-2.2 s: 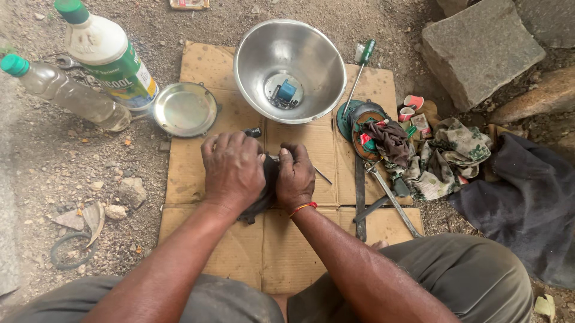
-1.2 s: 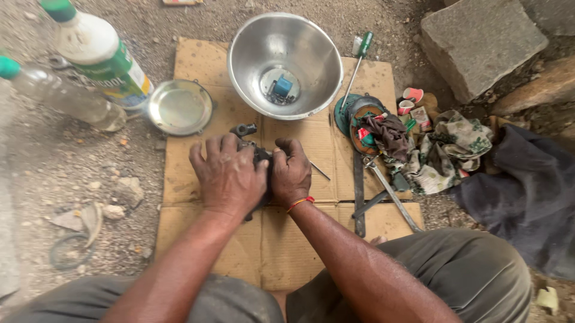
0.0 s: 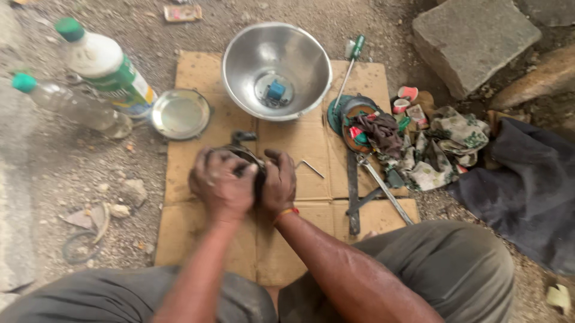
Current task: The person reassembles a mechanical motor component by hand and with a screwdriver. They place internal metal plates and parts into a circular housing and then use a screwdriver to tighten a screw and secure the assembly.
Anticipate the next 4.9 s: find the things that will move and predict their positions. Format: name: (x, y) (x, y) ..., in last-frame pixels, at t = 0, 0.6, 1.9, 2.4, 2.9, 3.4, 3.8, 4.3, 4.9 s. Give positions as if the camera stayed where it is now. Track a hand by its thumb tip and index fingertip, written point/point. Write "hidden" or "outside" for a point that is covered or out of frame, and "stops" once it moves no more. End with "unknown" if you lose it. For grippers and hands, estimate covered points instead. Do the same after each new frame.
round metal housing: (237, 178) (237, 179) (225, 177) (225, 184) (225, 182) (231, 185) (229, 181) stops
black rubber diaphragm with metal disc: (237, 175) (235, 176) (221, 175) (220, 183) (222, 180) (228, 183) (223, 177) (230, 175) (228, 177)
left hand: (254, 166)/(245, 166) (249, 175)/(242, 162) (228, 156)/(218, 153) (237, 165)/(228, 158) (240, 174)/(231, 158) (251, 169)/(248, 165) (229, 147)/(230, 146) (244, 156)/(232, 143) (240, 148)/(236, 147)
right hand: (272, 160)/(270, 151) (271, 143)/(264, 140) (258, 151)/(258, 138) (254, 155)/(254, 140) (253, 151)/(246, 153) (257, 149)/(248, 153) (265, 140)/(250, 150) (260, 143)/(247, 143) (255, 142)/(241, 144)

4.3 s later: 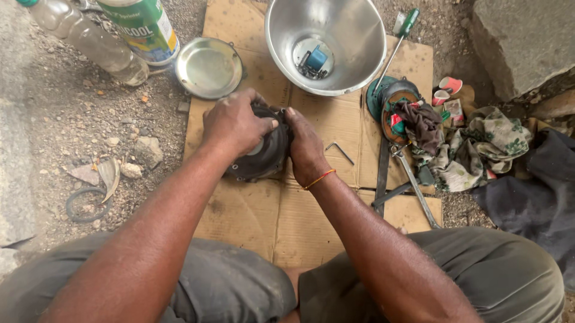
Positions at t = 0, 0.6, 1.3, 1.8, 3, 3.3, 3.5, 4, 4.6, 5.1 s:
round metal housing: (258, 147) (256, 149) (256, 156) (256, 155) (245, 140) (247, 137) (249, 137) (249, 150) stops
black rubber diaphragm with metal disc: (254, 144) (252, 146) (252, 154) (252, 154) (243, 135) (243, 131) (247, 131) (246, 147) stops
left hand: (274, 125)/(260, 108) (270, 115)/(264, 113) (280, 139)/(271, 122) (284, 139)/(275, 132) (263, 111)/(259, 107) (257, 109)/(254, 104) (263, 118)/(259, 98) (266, 129)/(259, 111) (264, 130)/(268, 124) (264, 128)/(272, 129)
right hand: (292, 112)/(275, 110) (289, 111)/(269, 110) (295, 108)/(266, 113) (297, 109)/(271, 116) (255, 153)/(273, 108) (257, 149)/(272, 106) (268, 143)/(273, 103) (266, 152)/(263, 106) (267, 170)/(261, 112) (266, 168)/(257, 113)

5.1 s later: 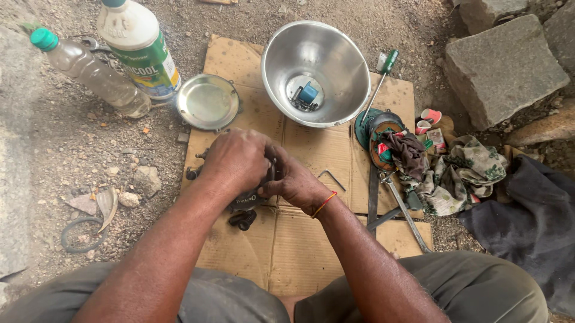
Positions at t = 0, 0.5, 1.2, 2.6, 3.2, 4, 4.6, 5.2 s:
round metal housing: (243, 179) (245, 177) (241, 174) (248, 159) (255, 165) (250, 163) (246, 157) (245, 154)
black rubber diaphragm with metal disc: (243, 179) (244, 177) (240, 164) (247, 154) (254, 159) (248, 157) (229, 85) (260, 66)
left hand: (262, 158)/(269, 157) (262, 164)/(266, 160) (256, 150)/(256, 126) (268, 145)/(268, 133) (272, 154)/(273, 145) (251, 146)/(244, 127) (210, 81)/(203, 89) (226, 75)/(230, 75)
right hand: (264, 195)/(255, 143) (267, 193)/(256, 142) (268, 178)/(268, 141) (266, 181)/(280, 135) (265, 182)/(280, 136) (265, 192)/(267, 149) (274, 165)/(274, 144) (274, 163)/(271, 151)

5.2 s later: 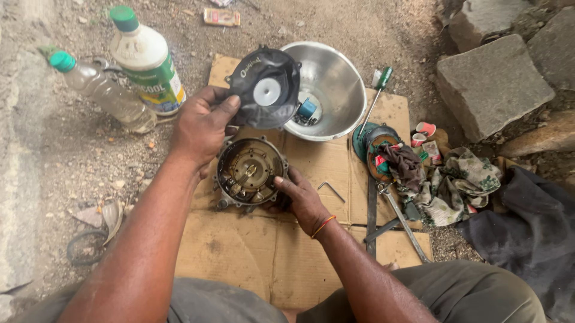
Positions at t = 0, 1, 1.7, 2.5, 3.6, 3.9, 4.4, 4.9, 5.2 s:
round metal housing: (251, 170) (261, 174) (261, 174) (207, 159) (201, 164) (265, 173) (256, 178) stops
black rubber diaphragm with metal disc: (266, 91) (361, 93) (387, 115) stops
dark brown rag: (404, 166) (404, 166) (404, 166) (404, 166) (404, 166) (404, 166) (420, 149) (436, 131) (290, 183)
left hand: (237, 99)/(240, 99) (250, 104)/(243, 94) (235, 137)/(216, 134) (182, 109)/(173, 126) (208, 98)/(198, 107) (244, 116)/(256, 110) (213, 95)/(222, 97) (205, 87)/(229, 95) (270, 135)/(304, 159)
right hand: (279, 179)/(275, 168) (367, 110)/(365, 112) (375, 131)/(371, 131) (242, 183)/(252, 157) (255, 180)/(259, 166) (288, 193)/(279, 201) (364, 152)/(373, 141) (461, 105)/(457, 115) (278, 178)/(290, 163)

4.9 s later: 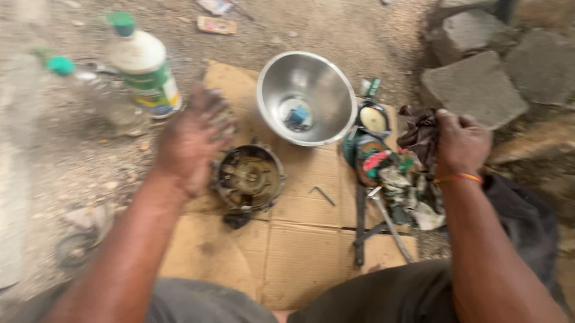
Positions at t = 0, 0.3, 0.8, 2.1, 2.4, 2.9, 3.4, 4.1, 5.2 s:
round metal housing: (248, 178) (248, 178) (248, 178) (247, 178) (249, 178) (249, 182) (251, 183) (250, 183) (261, 176)
dark brown rag: (420, 135) (282, 183) (300, 188) (296, 222) (288, 237) (294, 250) stops
left hand: (195, 88)/(218, 96) (260, 137)/(293, 161) (256, 164)/(308, 170) (205, 161)/(193, 164) (219, 149)/(202, 167) (218, 150)/(207, 151) (225, 155)/(209, 151) (209, 143)/(210, 145) (220, 162)/(224, 167)
right hand: (442, 109)/(439, 120) (268, 180)/(280, 165) (306, 153)/(296, 163) (274, 194)/(278, 187) (267, 193)/(270, 199) (263, 201)/(264, 210) (262, 201)/(265, 210) (262, 202)/(267, 207) (277, 192)/(267, 205)

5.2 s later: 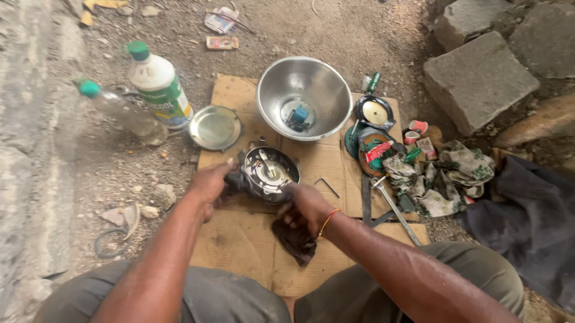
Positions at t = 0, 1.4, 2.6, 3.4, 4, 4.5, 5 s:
round metal housing: (270, 174) (263, 191) (268, 190) (269, 203) stops
green-handled screwdriver: (370, 91) (370, 91) (366, 102) (328, 116) (313, 131) (320, 140) (323, 138)
left hand: (233, 163)/(238, 169) (245, 165)/(230, 183) (256, 164)/(237, 184) (254, 179)/(234, 198) (251, 173)/(249, 185) (253, 172)/(249, 179) (253, 171)/(252, 179)
right hand: (285, 187)/(278, 200) (400, 159)/(411, 161) (362, 107)/(366, 112) (333, 119)/(333, 103) (329, 88)/(317, 94) (363, 95)/(334, 118) (366, 93)/(336, 117)

